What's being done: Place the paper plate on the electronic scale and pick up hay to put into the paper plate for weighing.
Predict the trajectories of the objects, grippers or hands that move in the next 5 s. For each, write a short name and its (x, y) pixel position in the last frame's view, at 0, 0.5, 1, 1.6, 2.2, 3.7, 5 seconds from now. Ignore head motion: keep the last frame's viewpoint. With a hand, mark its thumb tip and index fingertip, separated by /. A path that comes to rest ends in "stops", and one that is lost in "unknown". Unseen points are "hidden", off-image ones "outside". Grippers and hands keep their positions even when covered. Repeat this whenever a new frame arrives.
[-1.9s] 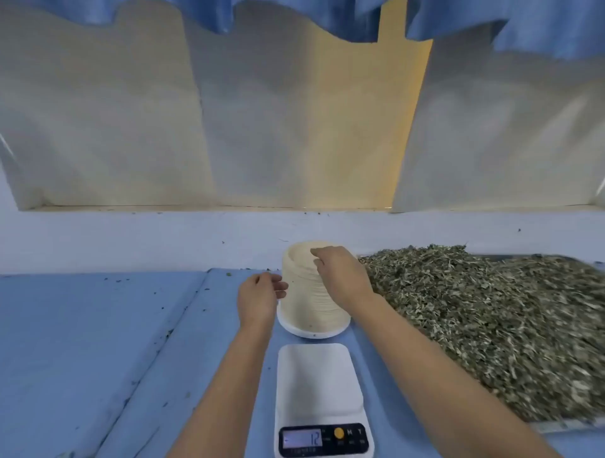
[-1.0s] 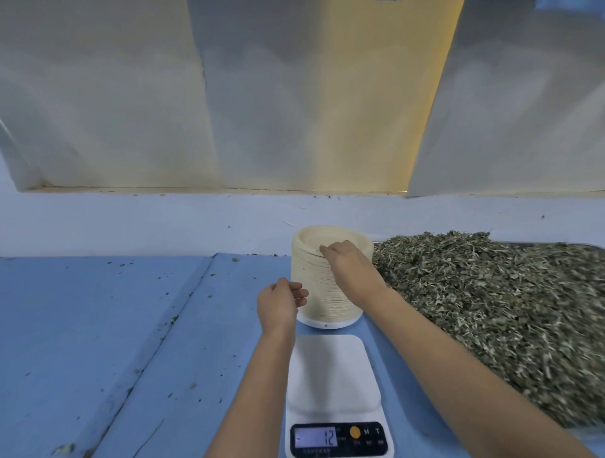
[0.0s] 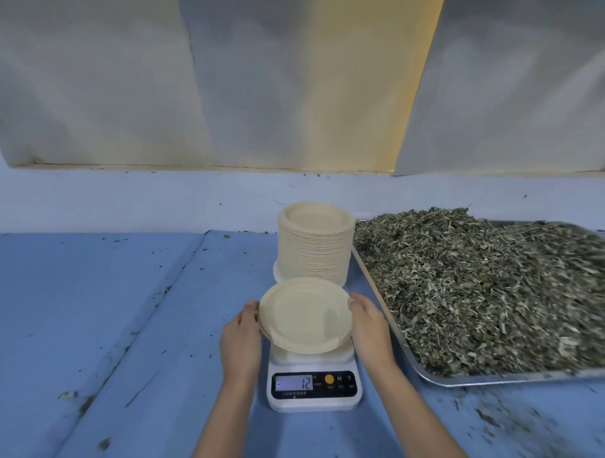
beige paper plate: (305, 314) (314, 327) stops
handful of dried hay: hidden hidden hidden (428, 272) (328, 279) (315, 305) (314, 316)
left hand: (248, 301)/(269, 313) (240, 313)/(252, 304) (339, 304)/(342, 306) (376, 287)/(394, 285) (275, 280)/(289, 270) (271, 287)/(290, 281) (282, 285)/(296, 273)
right hand: (351, 299)/(346, 290) (353, 302)/(358, 287) (404, 290)/(415, 267) (422, 265)/(425, 255) (331, 264)/(325, 258) (323, 270)/(312, 257) (325, 263)/(312, 258)

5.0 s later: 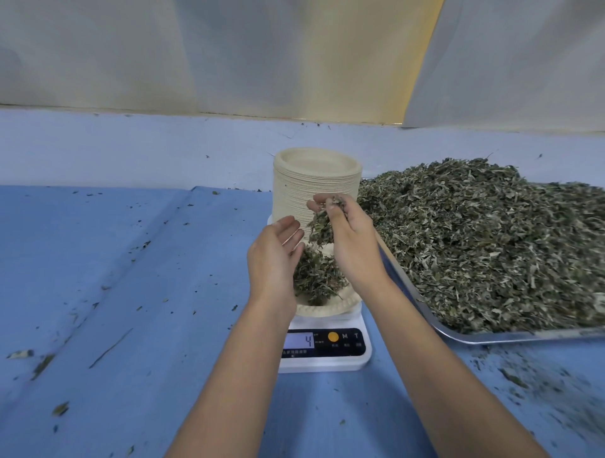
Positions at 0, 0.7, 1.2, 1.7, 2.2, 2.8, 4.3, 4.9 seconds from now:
beige paper plate: (320, 281) (320, 281) (320, 281) (320, 281) (320, 281) (320, 281) (315, 280) (278, 264)
handful of dried hay: (318, 264) (314, 268) (314, 270) (316, 268) (313, 272) (313, 272) (310, 272) (276, 259)
left hand: (278, 230)/(294, 217) (269, 234)/(291, 221) (269, 234)/(291, 222) (272, 233)/(290, 220) (268, 234)/(287, 221) (269, 235)/(288, 223) (250, 249)/(260, 232) (224, 263)/(220, 236)
right hand: (331, 204)/(315, 200) (321, 210)/(304, 206) (320, 215)/(312, 195) (337, 198)/(328, 183) (305, 221)/(300, 214) (312, 221)/(303, 207) (355, 240)/(342, 228) (339, 232)/(335, 217)

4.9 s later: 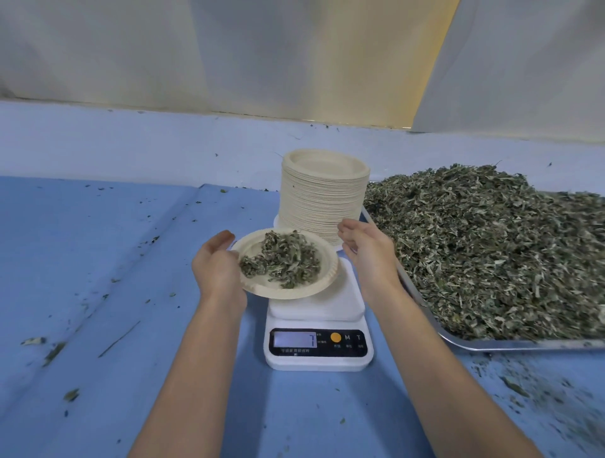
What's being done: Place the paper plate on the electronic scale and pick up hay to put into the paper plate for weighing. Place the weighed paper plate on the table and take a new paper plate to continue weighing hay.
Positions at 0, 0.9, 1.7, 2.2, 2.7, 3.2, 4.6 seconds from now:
beige paper plate: (284, 263) (229, 246) (228, 199) (232, 187) (241, 191) stops
beige paper plate: (325, 165) (325, 165) (325, 165) (325, 165) (325, 165) (325, 165) (313, 161)
handful of dried hay: (282, 259) (231, 246) (229, 201) (236, 189) stops
left hand: (230, 260)/(227, 234) (200, 264)/(205, 273) (215, 224)/(222, 217) (225, 204)/(229, 197) (232, 201)/(240, 196) (236, 155)/(248, 139) (268, 182)/(276, 192)
right hand: (344, 234)/(341, 219) (258, 212)/(242, 208) (234, 207)/(230, 210) (237, 206)/(239, 210) (239, 206)/(241, 210) (282, 148)/(271, 143) (296, 200)/(291, 187)

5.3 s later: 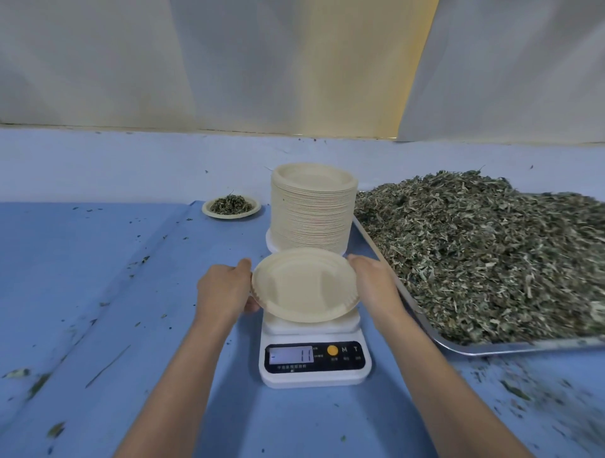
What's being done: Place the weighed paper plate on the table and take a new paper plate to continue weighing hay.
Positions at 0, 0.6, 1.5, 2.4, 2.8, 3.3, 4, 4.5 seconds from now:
beige paper plate: (305, 284) (313, 295) stops
handful of dried hay: hidden hidden (411, 248) (326, 245) (309, 276) (311, 287) stops
handful of dried hay: hidden hidden hidden hidden hidden hidden (397, 263) (408, 277)
left hand: (243, 261)/(253, 286) (261, 247)/(271, 245) (344, 251)/(360, 246) (265, 235)/(278, 224) (256, 233)/(269, 222) (264, 236)/(280, 227) (320, 248)/(341, 243) (343, 259)/(365, 256)
right hand: (349, 258)/(354, 277) (396, 243)/(389, 226) (419, 245)/(406, 236) (324, 234)/(318, 214) (297, 240)/(291, 237) (307, 238)/(290, 238) (404, 264)/(390, 245) (420, 279)/(401, 274)

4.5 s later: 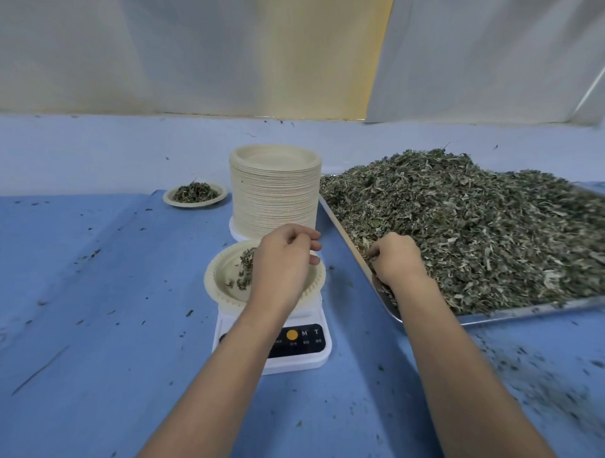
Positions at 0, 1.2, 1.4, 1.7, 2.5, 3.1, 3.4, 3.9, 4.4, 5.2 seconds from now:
handful of dried hay: (374, 257) (280, 202) (256, 217) (255, 220) (230, 214) (232, 214) (235, 215) (246, 211) (249, 219) (237, 224)
left hand: (301, 239)/(323, 235) (255, 167)/(287, 175) (252, 179)/(261, 190) (245, 202)/(250, 200) (219, 198)/(228, 196) (224, 197)/(231, 195) (228, 199)/(235, 196) (251, 205)/(254, 199) (236, 213)/(239, 200) (223, 210)/(229, 205)
right hand: (385, 258)/(368, 254) (285, 208)/(280, 192) (256, 214)/(248, 219) (262, 219)/(253, 201) (270, 218)/(269, 215) (269, 240)/(252, 227) (271, 226)/(256, 217) (247, 224)/(246, 210) (258, 223)/(259, 212) (268, 214)/(270, 209)

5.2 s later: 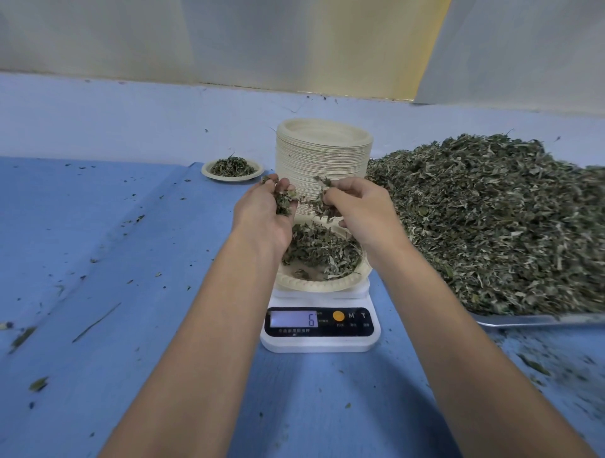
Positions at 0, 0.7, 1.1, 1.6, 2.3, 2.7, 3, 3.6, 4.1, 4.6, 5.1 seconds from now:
beige paper plate: (320, 256) (320, 256) (320, 256) (320, 256) (320, 256) (320, 256) (320, 256) (320, 256) (320, 256) (315, 253) (306, 243)
handful of dried hay: (285, 198) (277, 198) (278, 199) (300, 198) (314, 184) (409, 189) (451, 211) (452, 215) hidden hidden hidden
left hand: (272, 183)/(280, 178) (266, 187)/(272, 178) (266, 188)/(273, 180) (283, 186)/(288, 179) (296, 175)/(304, 168) (384, 187)/(399, 177) (435, 217)/(443, 207) (445, 202)/(442, 204) (380, 186)/(403, 174) (241, 208)/(247, 190) (234, 212)/(240, 198)
right hand: (321, 190)/(324, 184) (319, 200)/(320, 193) (330, 186)/(330, 191) (330, 183)/(326, 187) (336, 175)/(333, 171) (417, 179)/(419, 188) (460, 210)/(473, 226) (465, 220)/(451, 199) (408, 197)/(398, 187) (363, 210)/(355, 203) (355, 221)/(352, 199)

